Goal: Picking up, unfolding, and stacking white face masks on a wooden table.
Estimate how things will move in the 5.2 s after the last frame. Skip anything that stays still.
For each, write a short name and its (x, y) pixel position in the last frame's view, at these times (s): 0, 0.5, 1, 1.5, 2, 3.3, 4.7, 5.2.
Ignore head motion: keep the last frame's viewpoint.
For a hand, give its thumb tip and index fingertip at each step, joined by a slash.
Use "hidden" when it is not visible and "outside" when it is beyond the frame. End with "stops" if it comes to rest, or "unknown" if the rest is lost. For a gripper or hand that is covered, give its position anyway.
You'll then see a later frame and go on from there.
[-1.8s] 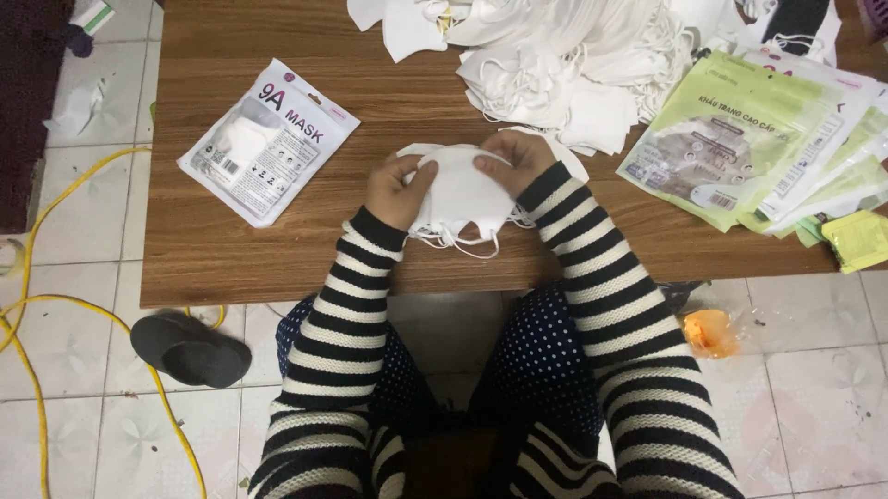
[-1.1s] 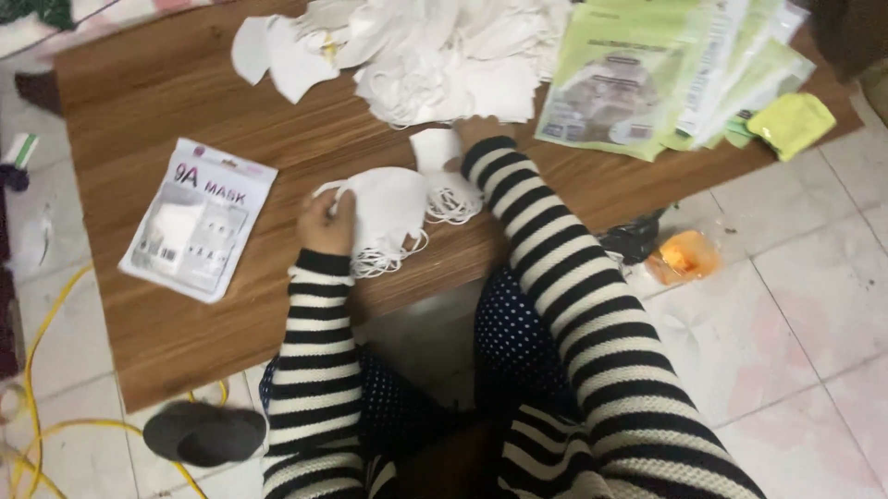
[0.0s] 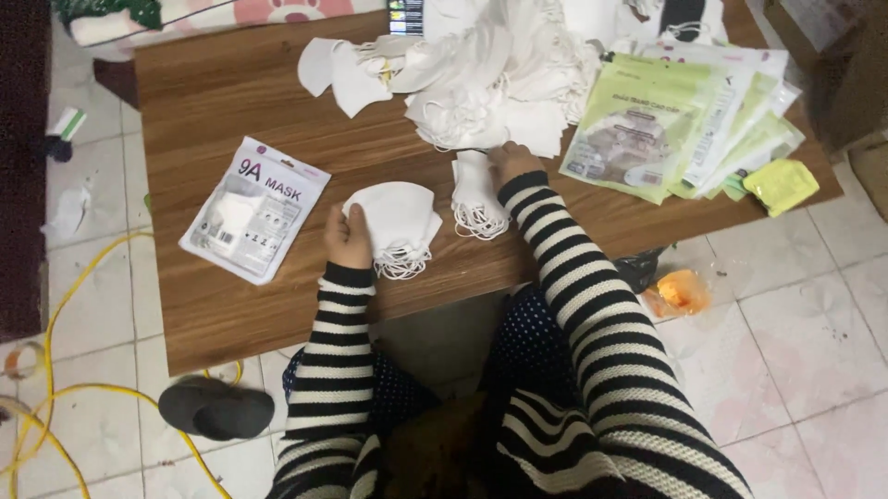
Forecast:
stack of white face masks: (391, 219) (387, 220) (406, 235) (375, 208) (389, 222) (400, 209) (414, 221) (413, 218)
white face mask: (476, 177) (463, 197) (416, 228) hidden hidden hidden hidden hidden
white face mask: hidden hidden hidden (460, 183) (460, 183) (470, 188) (432, 219) (445, 216)
left hand: (353, 206)/(362, 208) (350, 206)/(358, 202) (386, 210)/(394, 205) (344, 192)/(350, 184) (357, 214)/(357, 193) (363, 188)/(367, 187) (389, 199)/(395, 195) (385, 197)/(392, 193)
right hand: (495, 167)/(490, 155) (482, 158)/(485, 155) (423, 197)/(427, 192) (474, 176)/(475, 165) (479, 191)/(489, 165) (478, 201)/(488, 166) (420, 216)/(430, 171) (454, 196)/(458, 185)

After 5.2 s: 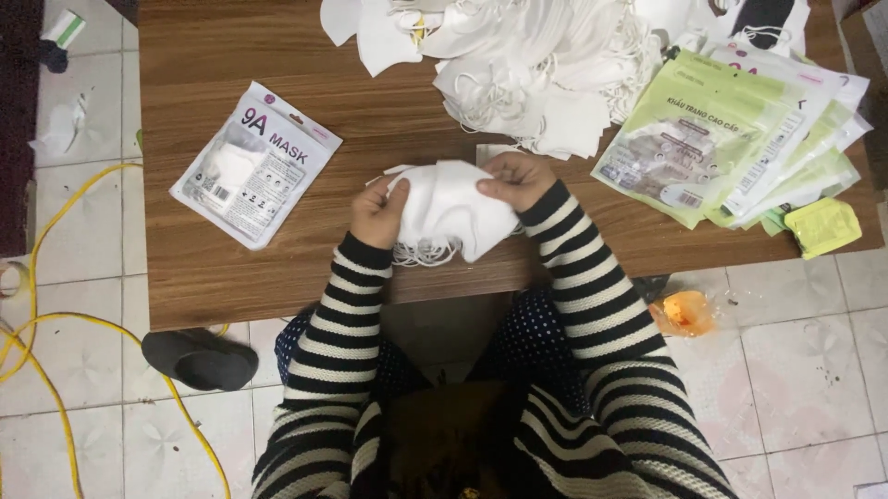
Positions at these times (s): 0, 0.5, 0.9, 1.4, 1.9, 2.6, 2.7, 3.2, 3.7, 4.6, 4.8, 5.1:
stack of white face masks: (430, 205) (446, 218) (435, 206) (424, 207) (421, 201) (448, 214) (448, 213) (434, 197) (430, 196) (446, 211) (444, 212) (439, 202)
white face mask: (497, 155) (497, 155) (497, 155) (501, 171) (499, 174) (454, 217) (455, 216) hidden hidden hidden hidden hidden
white face mask: hidden hidden hidden hidden hidden (525, 162) (525, 162) (503, 171) (500, 173) (454, 210) (451, 212) hidden
left hand: (403, 179)/(410, 175) (416, 181)/(429, 185) (404, 176)/(413, 183) (404, 181)/(405, 172) (389, 173)/(400, 167) (422, 181)/(432, 185) (425, 180)/(434, 184) (396, 172)/(406, 171) (394, 171)/(403, 169) (421, 181)/(428, 182) (421, 181)/(426, 182) (409, 176)/(415, 178)
right hand: (479, 187)/(484, 174) (458, 194)/(460, 184) (505, 162)/(508, 147) (507, 181)/(524, 144) (518, 153)/(524, 140) (461, 188)/(467, 180) (459, 187)/(466, 179) (510, 171)/(521, 147) (518, 168)/(521, 147) (456, 189)/(462, 178) (460, 185)/(465, 177) (505, 176)/(512, 152)

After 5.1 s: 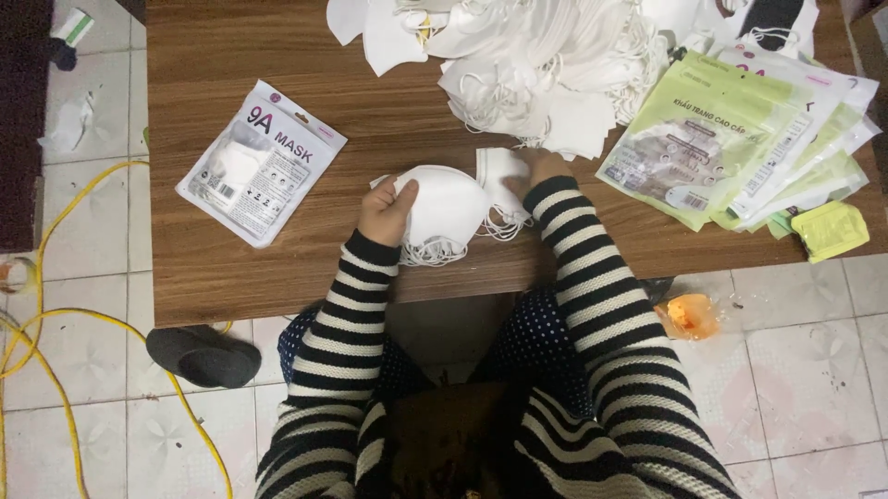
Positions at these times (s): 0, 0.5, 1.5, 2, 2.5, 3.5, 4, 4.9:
white face mask: (502, 177) (498, 181) (483, 207) (445, 213) hidden hidden hidden hidden
white face mask: hidden hidden hidden hidden (498, 184) (500, 165) (455, 207) hidden
white face mask: hidden hidden hidden hidden hidden hidden (500, 152) (519, 143)
left hand: (413, 179)/(419, 181) (411, 179)/(418, 178) (405, 175)/(411, 168) (418, 175)/(429, 191) (419, 185)/(415, 162) (423, 184)/(427, 174) (425, 185)/(424, 182) (398, 175)/(404, 174)
right hand: (509, 179)/(516, 155) (514, 176)/(525, 148) (504, 179)/(508, 152) (462, 187)/(468, 176) (496, 163)/(502, 157) (524, 142)/(527, 137) (469, 182)/(474, 178) (531, 136)/(537, 126)

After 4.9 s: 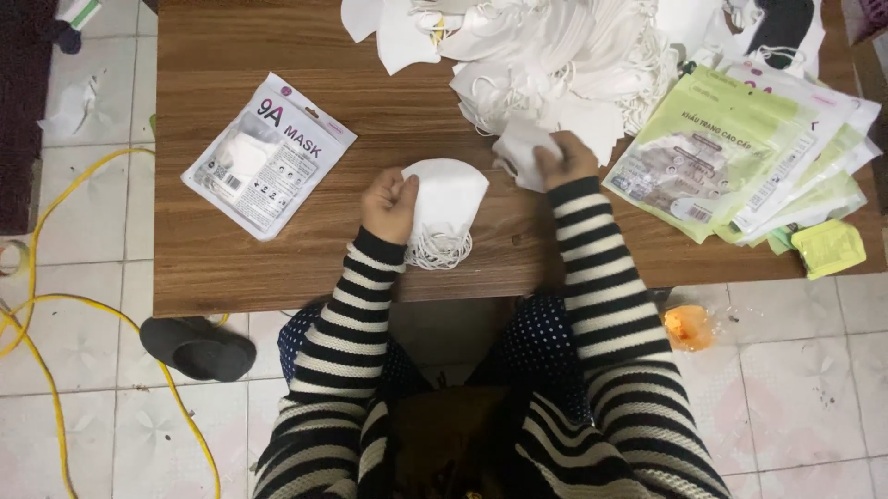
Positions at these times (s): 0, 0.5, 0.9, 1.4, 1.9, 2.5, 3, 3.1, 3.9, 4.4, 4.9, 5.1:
stack of white face masks: (444, 197) (445, 205) (456, 212) (363, 166) (373, 169) (416, 183) (419, 184) (419, 184) (450, 222) (445, 206) (431, 194) (432, 199)
thick bundle of white face masks: (418, 215) (418, 215) (418, 215) (425, 214) (438, 212) (503, 167) (472, 165) stops
white face mask: (526, 152) (469, 207) (466, 211) hidden hidden hidden hidden hidden hidden hidden hidden hidden
white face mask: hidden hidden hidden hidden hidden hidden (517, 157) (505, 163) (459, 223) hidden hidden hidden
white face mask: hidden hidden hidden hidden hidden hidden hidden hidden hidden (521, 156) (505, 167) (484, 207)
left hand: (407, 177)/(412, 176) (428, 186)/(432, 181) (431, 189)/(437, 185) (325, 150)/(329, 156) (328, 150)/(331, 157) (379, 163)/(386, 162) (386, 166)/(393, 163) (391, 171)/(396, 168) (434, 193)/(441, 188) (427, 187)/(434, 182) (415, 180)/(421, 174) (420, 183)/(426, 176)
right hand: (539, 146)/(544, 137) (481, 194)/(490, 190) (471, 194)/(480, 189) (430, 212)/(451, 167) (451, 211)/(467, 175) (528, 169)/(551, 130) (533, 146)/(534, 139) (522, 148)/(525, 142) (458, 191)/(463, 181) (523, 164)/(539, 129) (518, 153)/(523, 150) (484, 181)/(495, 169)

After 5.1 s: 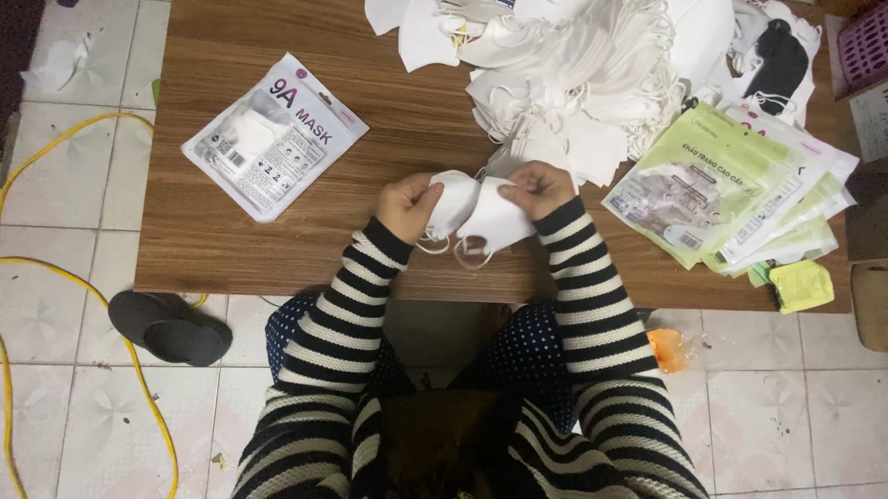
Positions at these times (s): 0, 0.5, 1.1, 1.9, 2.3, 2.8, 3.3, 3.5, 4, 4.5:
stack of white face masks: (448, 202) (459, 225) (459, 210) (446, 202) (461, 226) (456, 212) (454, 211) (453, 210) (444, 198) (463, 225)
white face mask: (495, 216) (467, 227) hidden hidden hidden hidden hidden hidden hidden hidden
white face mask: hidden hidden (530, 169) (490, 228) (471, 229) hidden hidden hidden hidden hidden
white face mask: hidden hidden hidden hidden hidden hidden (526, 169) (526, 168) (512, 182) (473, 227)
left hand: (438, 186)/(444, 180) (452, 198)/(457, 192) (445, 192)/(449, 185) (438, 186)/(441, 179) (452, 201)/(456, 193) (444, 194)/(447, 187) (442, 191)/(444, 185) (441, 191)/(443, 183) (430, 182)/(433, 173) (449, 195)/(453, 184)
right hand: (498, 190)/(510, 180) (469, 198)/(477, 190) (533, 182)/(551, 146) (492, 200)/(498, 187) (471, 203)/(477, 192) (508, 171)/(516, 158) (535, 178)/(550, 155) (537, 179)/(547, 159) (523, 175)/(537, 160) (473, 218)/(474, 209)

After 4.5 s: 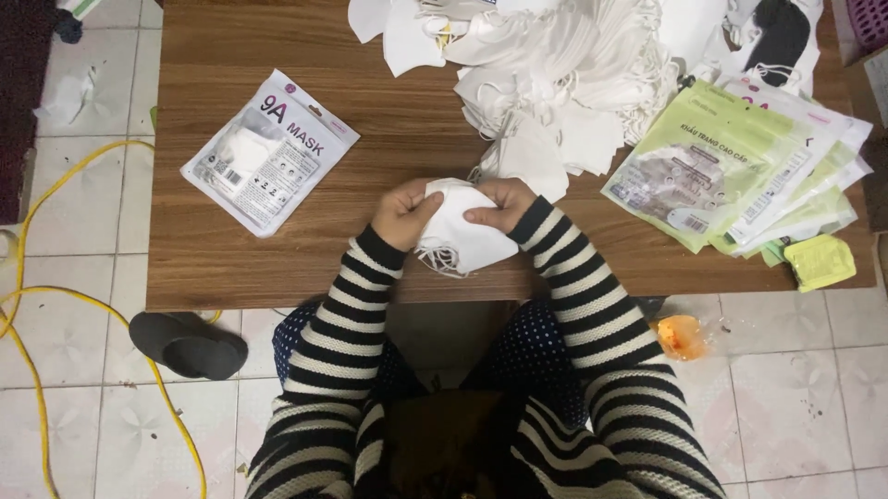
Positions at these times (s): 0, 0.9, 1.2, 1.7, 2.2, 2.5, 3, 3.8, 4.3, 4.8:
stack of white face masks: (458, 225) (454, 209) (450, 207) (439, 201) (461, 223) (467, 221) (455, 210) (438, 194) (458, 210) (445, 198)
white face mask: hidden (525, 163) (523, 165) (493, 216) (470, 226) (475, 224) hidden hidden hidden hidden
white face mask: hidden hidden hidden hidden hidden hidden (520, 166) (504, 181) (468, 217) hidden
left hand: (441, 195)/(445, 184) (435, 191)/(434, 175) (432, 190)/(432, 174) (429, 186)/(430, 172) (440, 193)/(442, 177) (458, 199)/(460, 178) (439, 194)/(451, 184) (433, 185)/(436, 174) (430, 179)/(445, 185) (435, 185)/(435, 180)
right hand: (467, 217)/(468, 207) (539, 172)/(546, 149) (536, 167)/(545, 155) (496, 192)/(501, 180) (469, 199)/(474, 190) (470, 194)/(475, 188) (525, 165)/(530, 146) (517, 172)/(525, 164) (470, 202)/(478, 194) (532, 161)/(536, 144)

